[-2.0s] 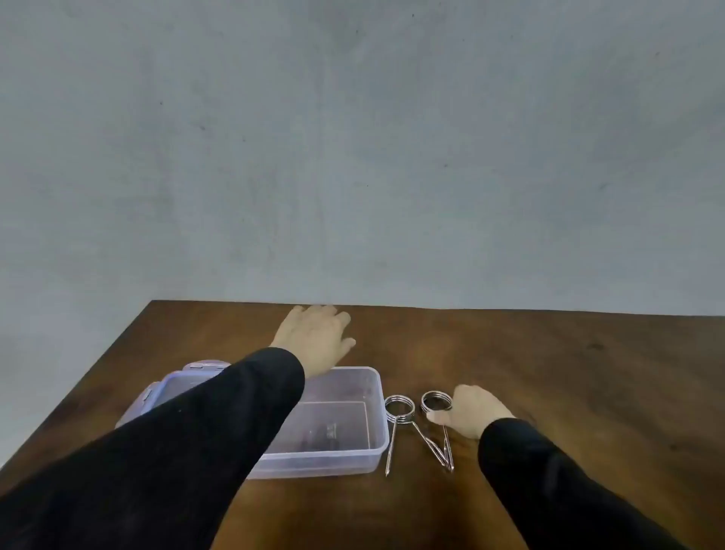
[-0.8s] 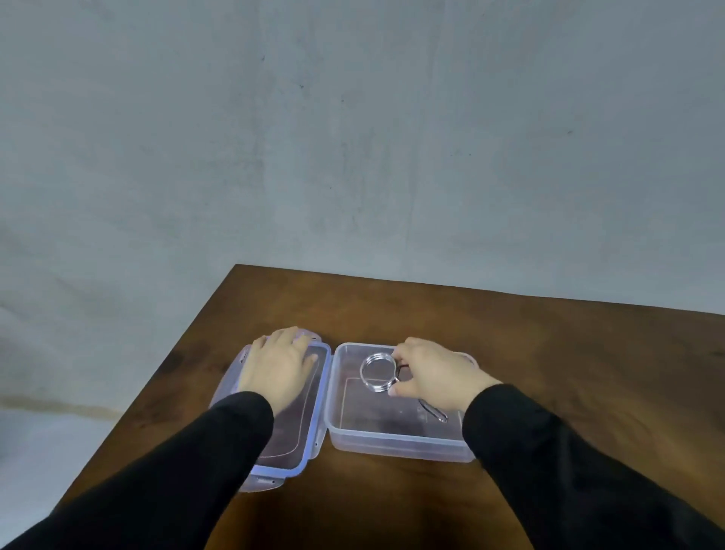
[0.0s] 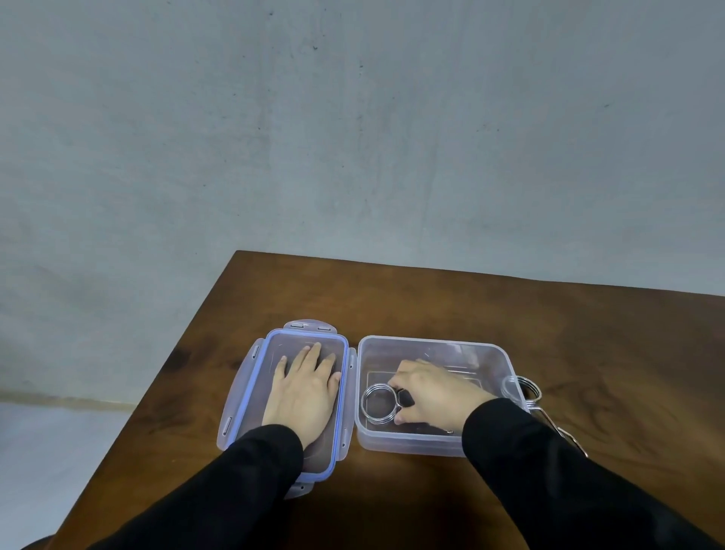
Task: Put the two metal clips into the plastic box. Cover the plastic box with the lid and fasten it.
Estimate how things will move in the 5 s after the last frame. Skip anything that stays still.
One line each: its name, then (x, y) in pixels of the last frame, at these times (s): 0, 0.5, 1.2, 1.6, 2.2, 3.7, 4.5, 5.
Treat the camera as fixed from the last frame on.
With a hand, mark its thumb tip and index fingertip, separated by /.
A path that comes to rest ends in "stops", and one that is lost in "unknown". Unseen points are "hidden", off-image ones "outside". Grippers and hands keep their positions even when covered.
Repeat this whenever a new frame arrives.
metal spring clip: (534, 407) (534, 407) (529, 410) (546, 393) (406, 382) (397, 399) stops
right hand: (391, 416)/(392, 396) (498, 329)/(505, 321) (520, 414)/(541, 418) (538, 400)/(552, 396) (406, 394)/(400, 366) (388, 412)/(389, 379) (389, 410)/(392, 383) (385, 416)/(379, 383)

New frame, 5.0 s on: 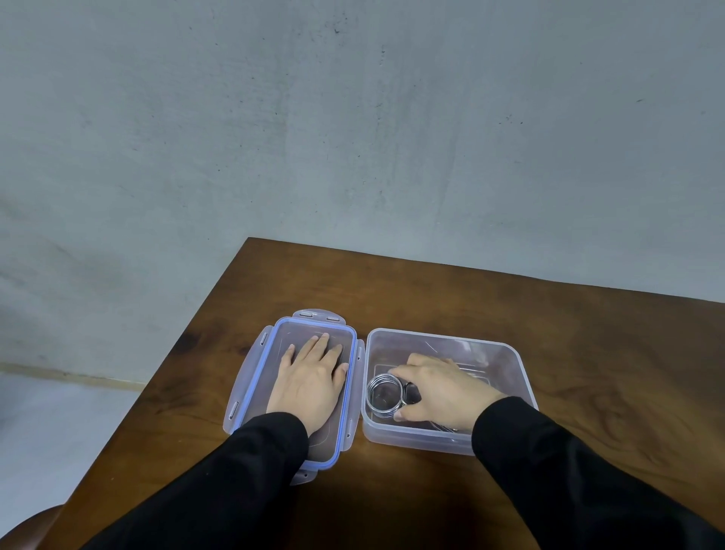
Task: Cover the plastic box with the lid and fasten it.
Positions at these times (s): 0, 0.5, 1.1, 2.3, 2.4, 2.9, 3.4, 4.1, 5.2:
clear plastic lid with blue rim: (296, 391) (296, 391) (296, 391) (296, 391) (297, 390) (302, 328) (450, 319) (449, 381) (450, 384)
left hand: (342, 359)/(339, 342) (343, 358)/(340, 341) (342, 358)/(339, 342) (292, 483)/(298, 470) (294, 472)/(294, 472) (210, 315)/(216, 300) (343, 265)/(338, 282) (361, 338)/(351, 363) (368, 344)/(353, 344)
right hand: (392, 409)/(387, 376) (390, 405)/(386, 369) (388, 413)/(388, 374) (410, 355)/(402, 358) (414, 353)/(404, 359) (412, 339)/(417, 300) (575, 332)/(563, 372) (537, 376)/(539, 399) (542, 378)/(538, 376)

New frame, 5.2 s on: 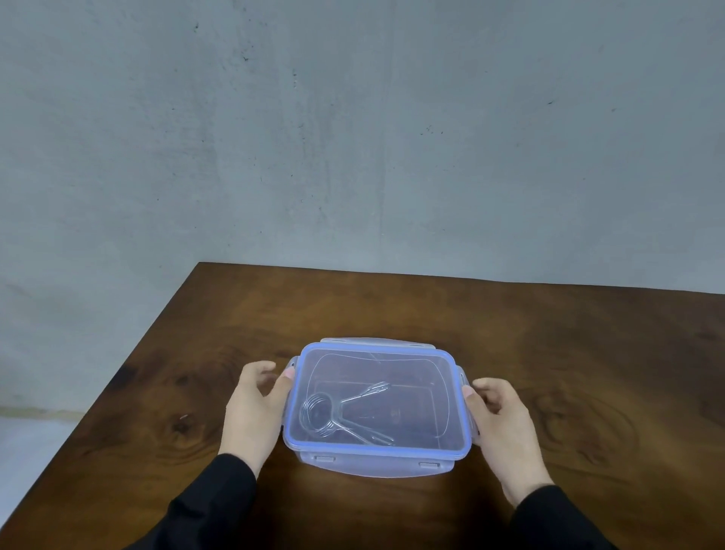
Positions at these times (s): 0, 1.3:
left hand: (291, 367)/(281, 368) (352, 477)/(353, 397)
right hand: (469, 387)/(467, 385) (405, 377)/(408, 341)

